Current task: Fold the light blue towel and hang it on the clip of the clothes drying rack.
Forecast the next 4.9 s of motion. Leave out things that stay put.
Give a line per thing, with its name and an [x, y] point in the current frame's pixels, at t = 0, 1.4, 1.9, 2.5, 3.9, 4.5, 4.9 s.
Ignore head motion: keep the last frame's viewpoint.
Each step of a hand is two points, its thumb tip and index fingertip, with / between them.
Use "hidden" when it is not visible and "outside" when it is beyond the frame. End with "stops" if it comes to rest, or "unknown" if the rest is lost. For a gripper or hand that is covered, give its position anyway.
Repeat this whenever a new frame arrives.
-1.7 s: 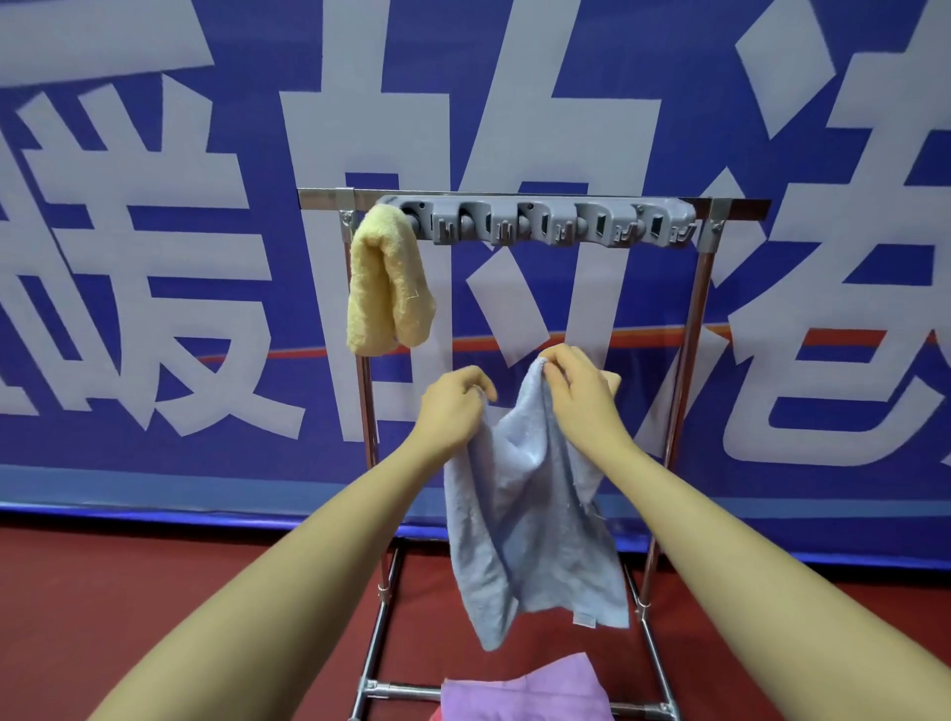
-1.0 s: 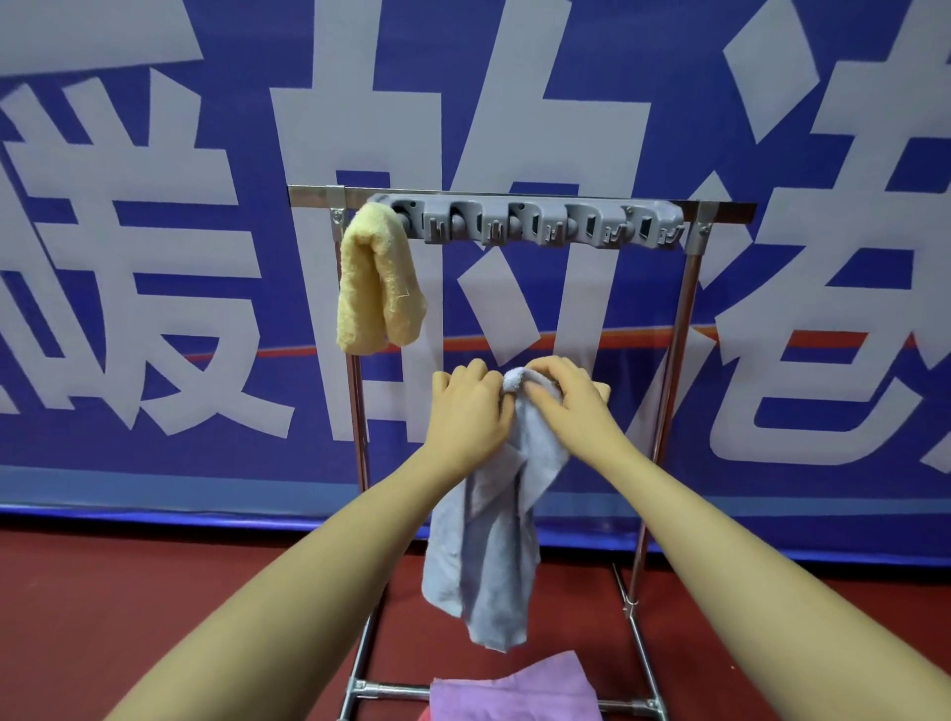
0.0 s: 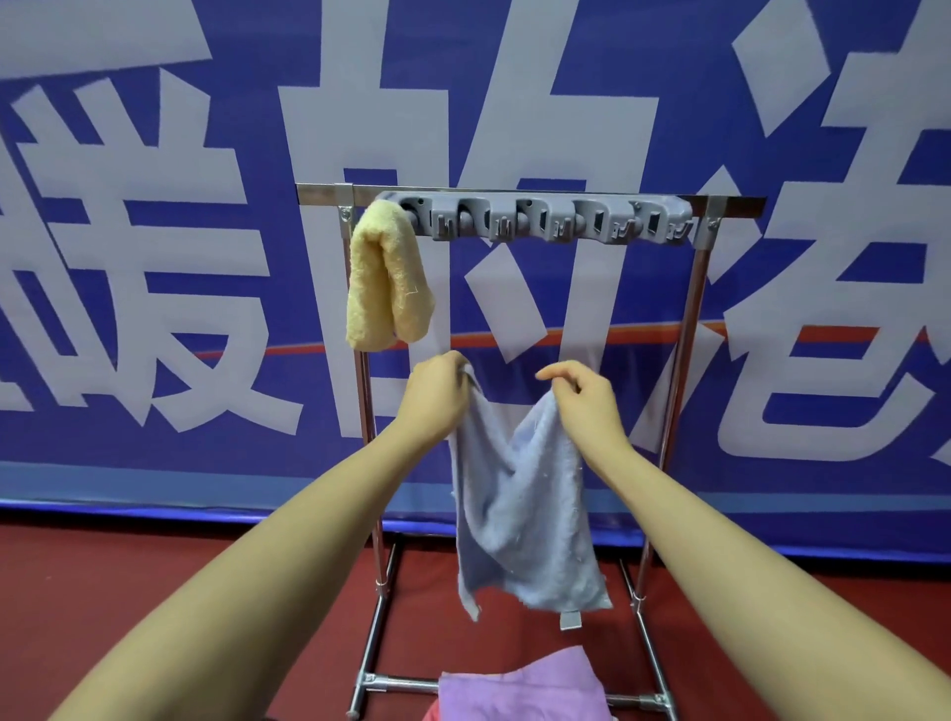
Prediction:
light blue towel: [525, 502] [509, 491] [512, 462] [521, 454] [510, 438] [512, 437] [508, 444]
left hand: [452, 368]/[464, 374] [425, 364]/[438, 350] [377, 343]/[388, 337] [386, 353]/[395, 352] [381, 333]/[391, 341] [361, 327]/[377, 338] [368, 329]/[380, 332]
right hand: [561, 381]/[541, 370] [609, 380]/[594, 345] [647, 339]/[633, 336] [658, 346]/[655, 327] [644, 340]/[651, 327] [665, 328]/[656, 321] [658, 342]/[644, 330]

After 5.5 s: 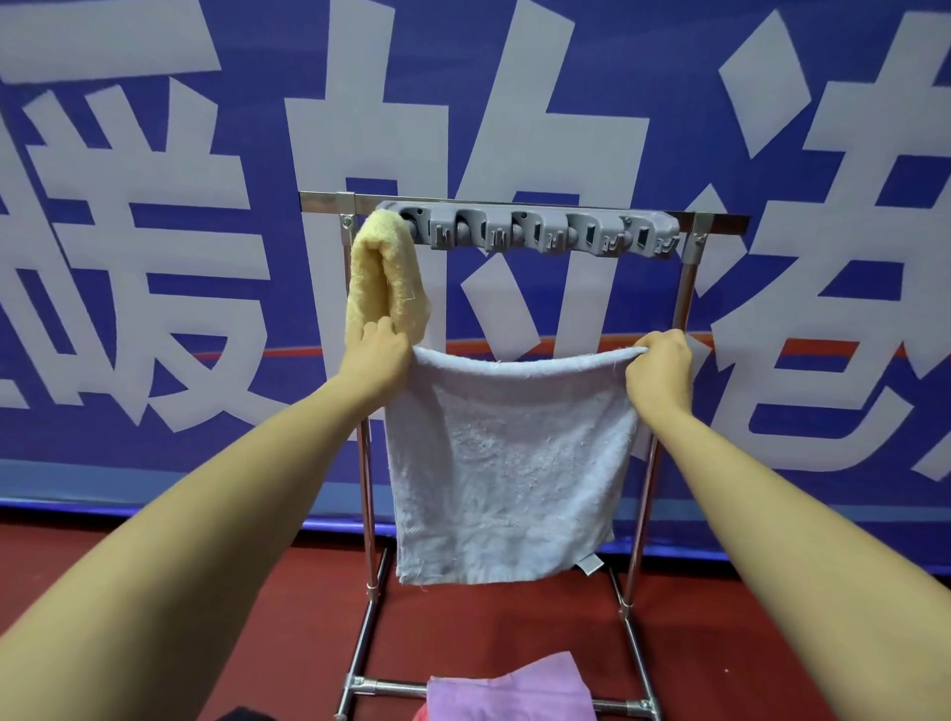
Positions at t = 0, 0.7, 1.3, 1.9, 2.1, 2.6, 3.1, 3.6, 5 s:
light blue towel: [507, 462] [515, 470] [511, 503] [517, 492] [515, 484] [543, 447] [504, 456] [517, 471] [488, 483]
left hand: [389, 352]/[393, 344] [389, 363]/[403, 374] [511, 364]/[529, 366] [513, 391]/[521, 368] [523, 389]/[523, 376] [488, 405]/[472, 416] [475, 364]/[462, 368] [470, 363]/[467, 359] [491, 385]/[486, 356]
right hand: [645, 354]/[635, 351] [646, 359]/[625, 352] [540, 374]/[534, 375] [535, 376]/[541, 382] [544, 356]/[550, 361] [575, 336]/[575, 339] [578, 365]/[574, 362] [593, 381]/[580, 374] [514, 379]/[496, 382]

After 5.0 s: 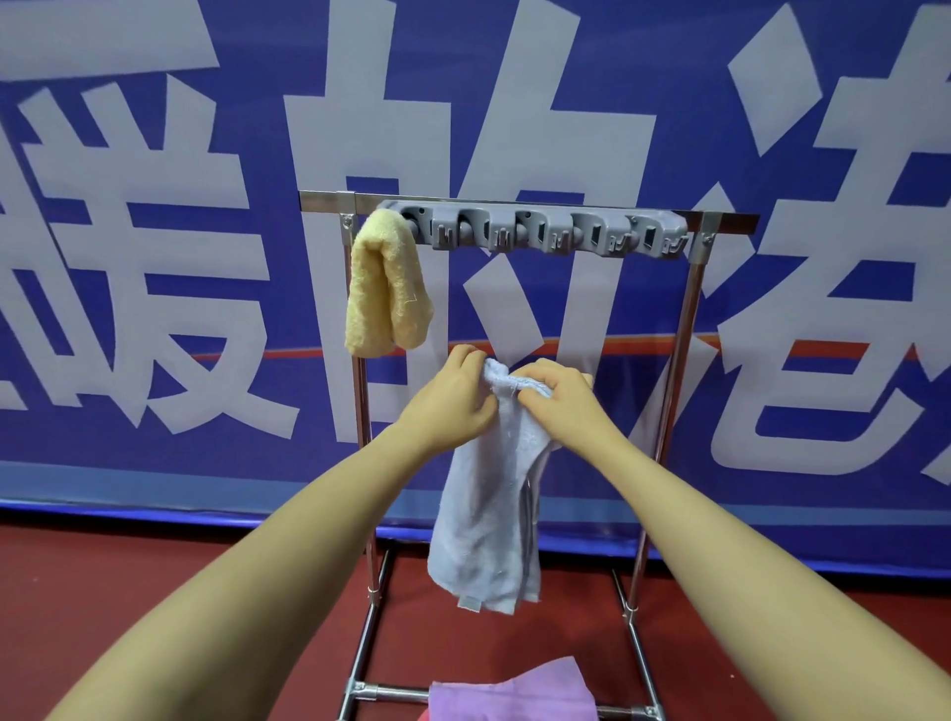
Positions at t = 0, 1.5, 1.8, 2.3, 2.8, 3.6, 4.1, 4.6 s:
light blue towel: [492, 491] [487, 494] [497, 505] [530, 489] [489, 491] [466, 407] [464, 385] [439, 377]
left hand: [495, 390]/[490, 360] [489, 388]/[485, 390] [480, 401]/[481, 404] [501, 403]/[482, 400] [486, 387]/[481, 357] [480, 357]/[473, 351] [447, 319]/[459, 303] [458, 313]/[438, 304]
right hand: [519, 384]/[500, 387] [521, 394]/[521, 386] [529, 407]/[537, 403] [535, 377]/[538, 373] [522, 375]/[512, 368] [578, 353]/[581, 289] [491, 347]/[506, 308] [518, 288]/[504, 264]

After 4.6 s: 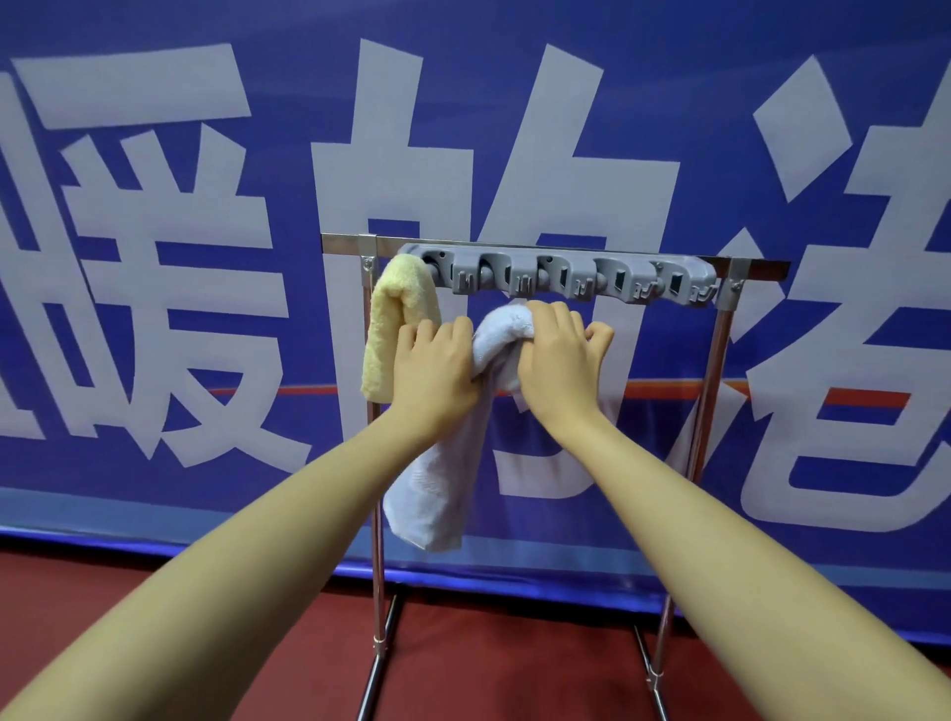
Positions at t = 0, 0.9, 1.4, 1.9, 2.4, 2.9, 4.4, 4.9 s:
light blue towel: [458, 431] [457, 389] [440, 382] [436, 345] [444, 351] [456, 351] [472, 327] [466, 325]
left hand: [479, 363]/[458, 354] [452, 323]/[471, 306] [448, 300]/[457, 291] [428, 261]/[432, 239] [437, 305]/[451, 277] [445, 313]/[441, 282] [405, 370]/[420, 345] [421, 340]/[435, 330]
right hand: [542, 340]/[528, 315] [521, 318]/[508, 310] [500, 306]/[519, 291] [505, 255]/[505, 250] [487, 294]/[495, 281] [492, 316]/[484, 280] [477, 354]/[496, 334] [468, 376]/[488, 346]

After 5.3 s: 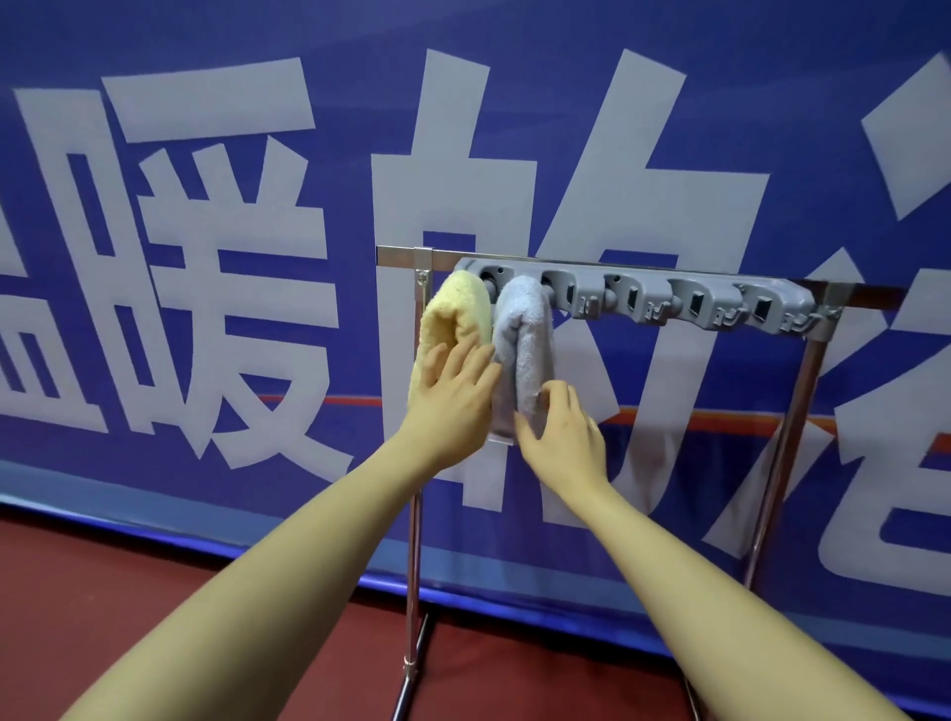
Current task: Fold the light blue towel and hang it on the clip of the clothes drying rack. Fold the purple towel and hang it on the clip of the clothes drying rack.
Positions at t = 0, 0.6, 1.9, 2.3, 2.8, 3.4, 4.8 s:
purple towel: hidden outside outside outside outside [622, 718] [662, 707]
left hand: [474, 415]/[485, 379] [557, 629]/[554, 608] outside outside [530, 682]/[539, 676] [634, 601]/[583, 566] [626, 515]/[606, 513]
right hand: [516, 414]/[539, 394] [607, 633]/[606, 629] outside outside [605, 653]/[602, 648] [636, 517]/[633, 527] [617, 476]/[616, 498]

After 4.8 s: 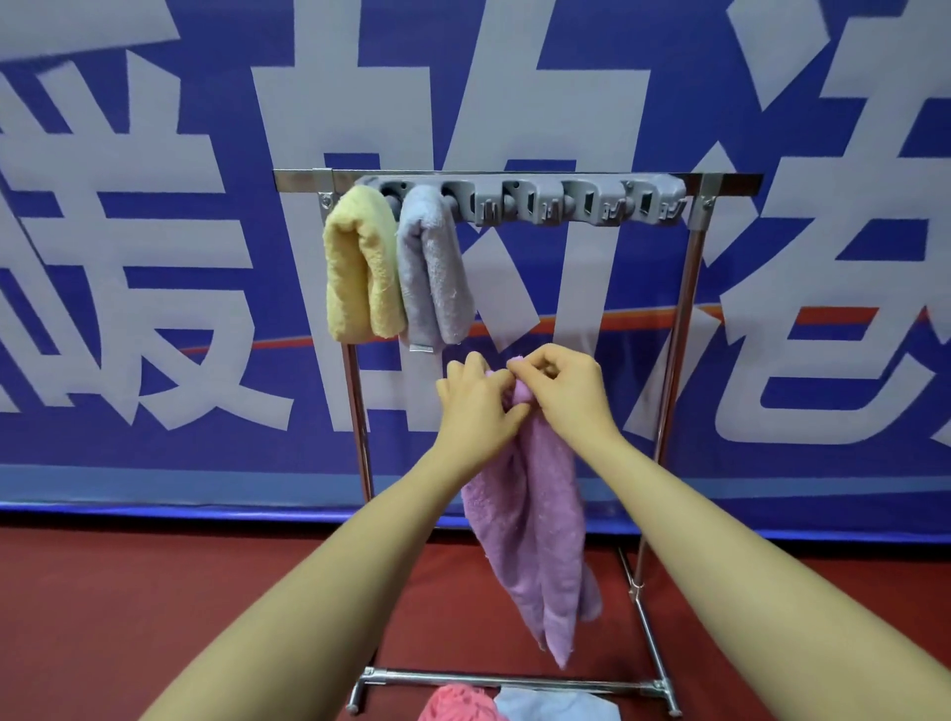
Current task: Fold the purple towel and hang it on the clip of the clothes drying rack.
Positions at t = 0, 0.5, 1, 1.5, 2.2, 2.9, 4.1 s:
purple towel: [532, 505] [474, 481] [465, 495] [480, 511] [503, 474] [481, 495] [491, 465]
left hand: [526, 391]/[511, 393] [476, 343]/[474, 369] [434, 358]/[444, 336] [479, 364]/[487, 344] [441, 359]/[434, 386] [392, 360]/[425, 359] [410, 341]/[424, 310]
right hand: [514, 357]/[516, 376] [502, 419]/[522, 441] [519, 387]/[523, 379] [487, 372]/[484, 388] [565, 342]/[551, 336] [570, 357]/[555, 338] [574, 334]/[578, 355]

